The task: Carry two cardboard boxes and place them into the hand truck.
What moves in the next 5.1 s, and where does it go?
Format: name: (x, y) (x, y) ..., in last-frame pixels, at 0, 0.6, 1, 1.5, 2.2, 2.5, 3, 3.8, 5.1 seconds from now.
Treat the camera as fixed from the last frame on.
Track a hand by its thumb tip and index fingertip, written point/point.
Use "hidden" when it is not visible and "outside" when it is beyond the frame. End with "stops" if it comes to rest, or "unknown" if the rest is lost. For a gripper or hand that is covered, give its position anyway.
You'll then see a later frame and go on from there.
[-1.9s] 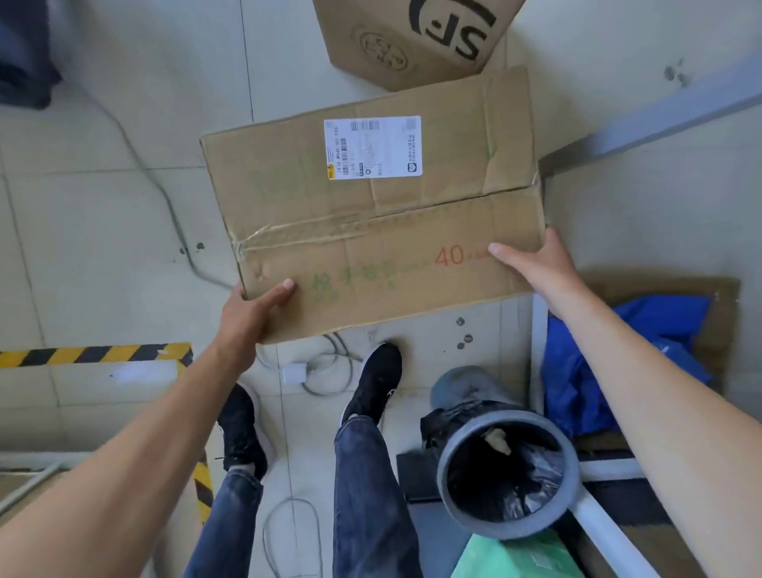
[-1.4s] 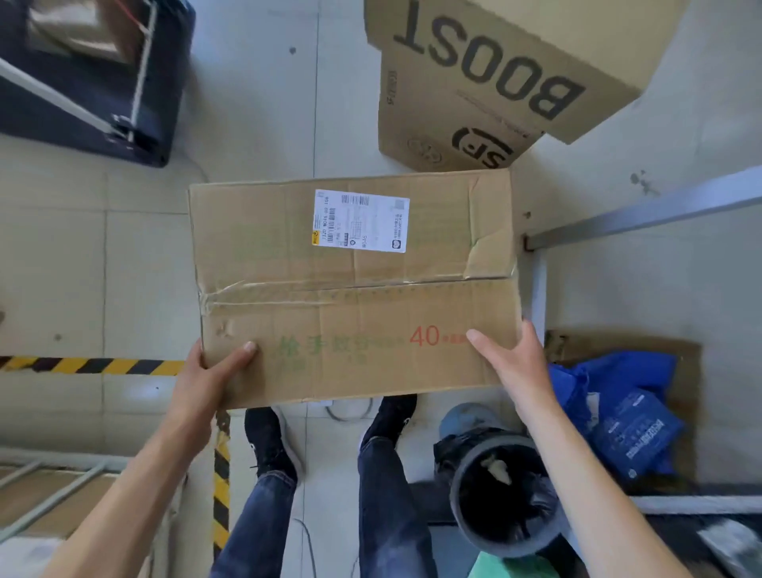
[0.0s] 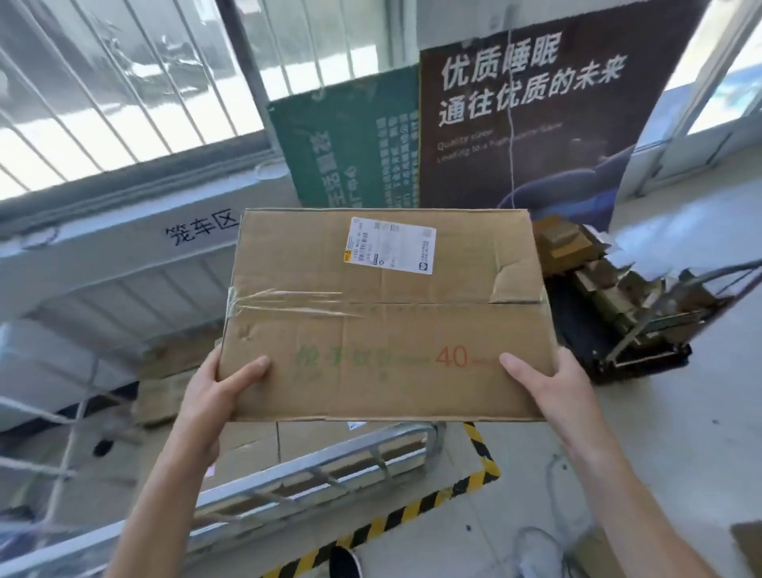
cardboard box with red 40 and green print: (387, 312) (178, 400) (230, 340) (301, 345) (313, 324) (316, 305) (309, 296) (314, 301) (314, 301)
left hand: (267, 360)/(254, 344) (54, 472)/(58, 458) (143, 383)/(138, 379) (246, 383)/(239, 379) (292, 366)/(282, 352) (298, 341)/(290, 333) (298, 328)/(294, 316) (397, 385)/(409, 353) outside/(745, 559)
right hand: (502, 355)/(524, 351) (277, 416)/(314, 408) (312, 337)/(332, 338) (358, 348)/(373, 349) (343, 350)/(356, 329) (341, 335)/(352, 313) (341, 317)/(349, 304) (402, 397)/(443, 380) outside

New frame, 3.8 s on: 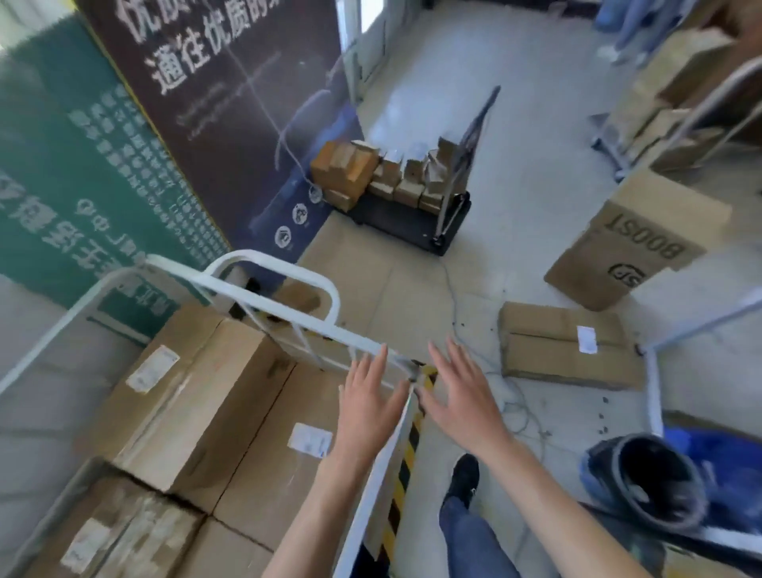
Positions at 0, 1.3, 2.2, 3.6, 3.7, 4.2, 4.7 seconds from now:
wide cardboard box with white label: (569, 346) (569, 346) (562, 339) (553, 238) (530, 277) outside (261, 558)
left hand: (406, 376)/(382, 340) (607, 296)/(591, 287) (525, 352)/(509, 349) (488, 319)/(452, 374) (485, 390)/(438, 472) outside outside
right hand: (417, 381)/(432, 335) (632, 303)/(640, 294) (604, 361)/(633, 359) (614, 206)/(599, 174) (594, 229)/(572, 185) (447, 418)/(415, 352) (347, 415)/(337, 372)

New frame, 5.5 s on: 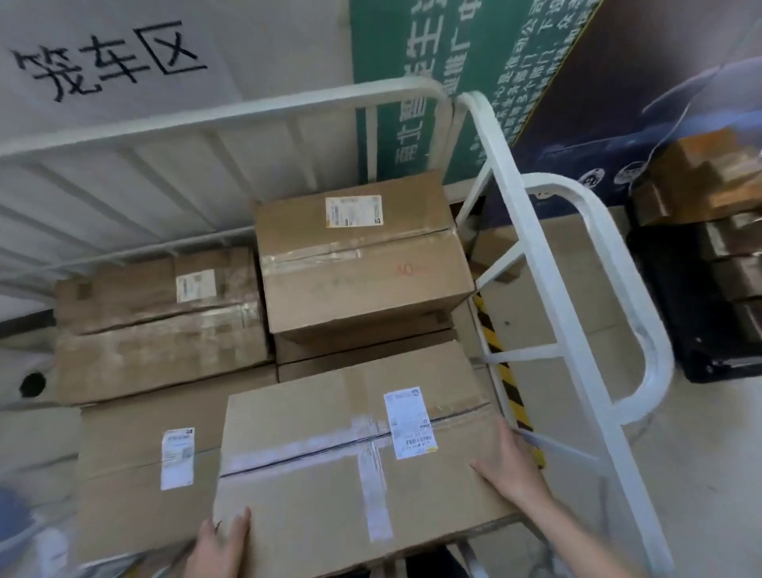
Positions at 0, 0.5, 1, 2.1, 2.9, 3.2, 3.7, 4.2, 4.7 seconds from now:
wide cardboard box with white label: (363, 459) (371, 427) (373, 410) (377, 389) (376, 409) stops
left hand: (249, 508)/(218, 519) (287, 480)/(273, 482) (290, 456)/(271, 465) (290, 436)/(273, 439) (342, 451)/(314, 414) (375, 550)/(350, 471) outside outside outside
right hand: (471, 462)/(494, 416) (459, 434)/(489, 398) (463, 412)/(490, 378) (426, 403)/(450, 372) (413, 442)/(429, 392) (417, 554)/(456, 475) outside outside outside

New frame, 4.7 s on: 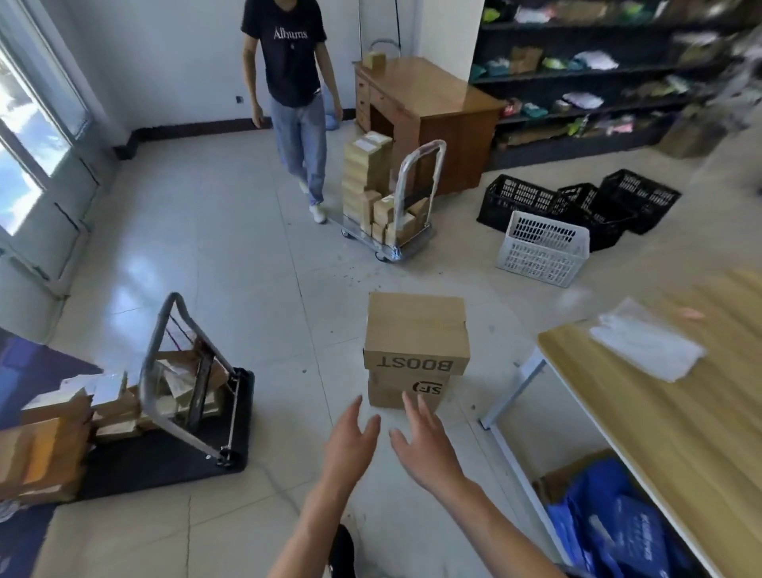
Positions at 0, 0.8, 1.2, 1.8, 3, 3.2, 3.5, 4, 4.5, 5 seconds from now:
BOOST cardboard box: (416, 334) (416, 334) (417, 333) (300, 384) hidden hidden hidden outside outside outside
left hand: (376, 415)/(358, 394) (389, 318)/(362, 315) (389, 333)/(372, 332) (272, 428)/(243, 445) unknown
right hand: (393, 424)/(408, 389) (452, 328)/(469, 319) (448, 329)/(464, 332) (347, 345)/(345, 329) unknown

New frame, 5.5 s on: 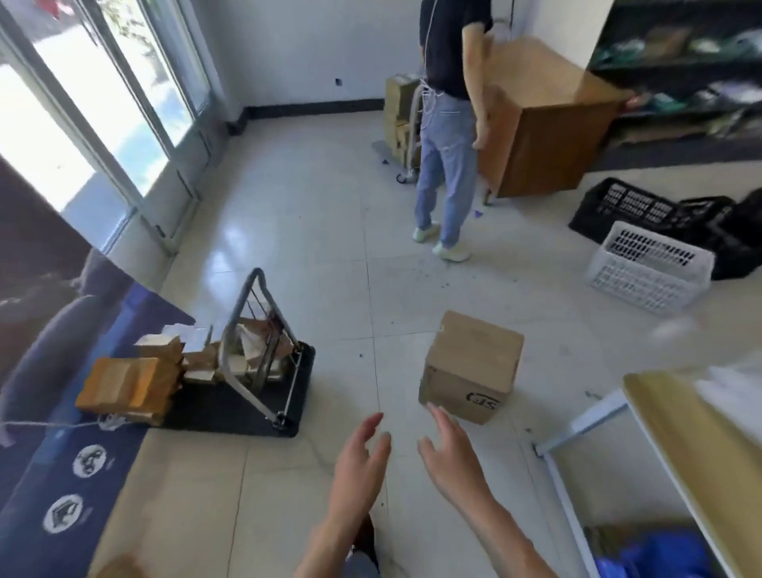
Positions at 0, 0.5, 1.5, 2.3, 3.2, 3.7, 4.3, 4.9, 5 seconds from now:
SF cardboard box with black stamp: (473, 361) (473, 361) (468, 384) (332, 399) outside outside outside outside outside
left hand: (387, 435)/(385, 413) (442, 343)/(436, 335) (453, 343)/(438, 343) (334, 380)/(316, 405) outside unknown
right hand: (421, 435)/(426, 401) (466, 352)/(479, 338) (495, 363)/(518, 368) (395, 331)/(400, 309) outside outside outside outside outside

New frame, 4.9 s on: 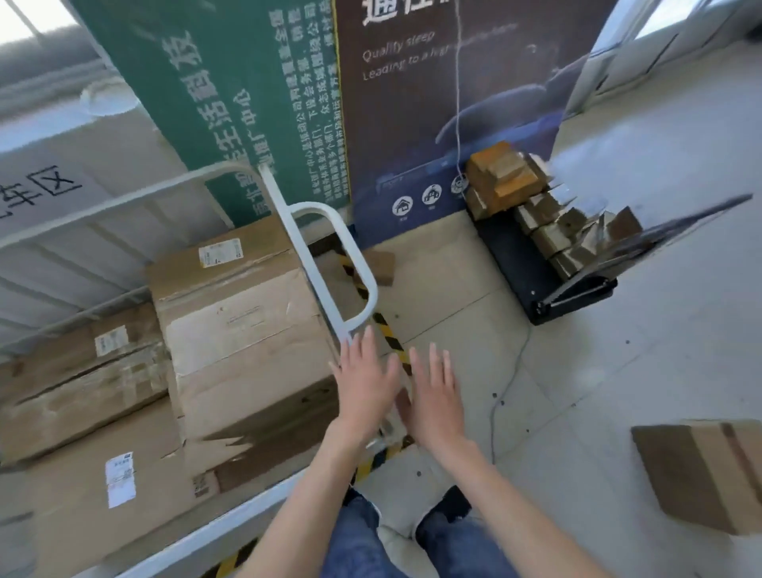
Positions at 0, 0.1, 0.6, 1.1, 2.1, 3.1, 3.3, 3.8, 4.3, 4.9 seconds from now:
cardboard box with red THINKBIG tape: (702, 473) (702, 473) (702, 473) (702, 473) (699, 480) (752, 312) (670, 287) (463, 337) (235, 303) (242, 289)
left hand: (389, 354)/(365, 326) (476, 366)/(453, 331) outside outside (747, 456)/(728, 438) outside outside (552, 444)/(483, 414) (127, 401)/(62, 384) (91, 366)/(55, 349)
right hand: (396, 385)/(418, 345) (480, 382)/(503, 347) outside outside outside outside outside (654, 310)/(650, 256) (352, 267)/(343, 208) (284, 282)/(291, 255)

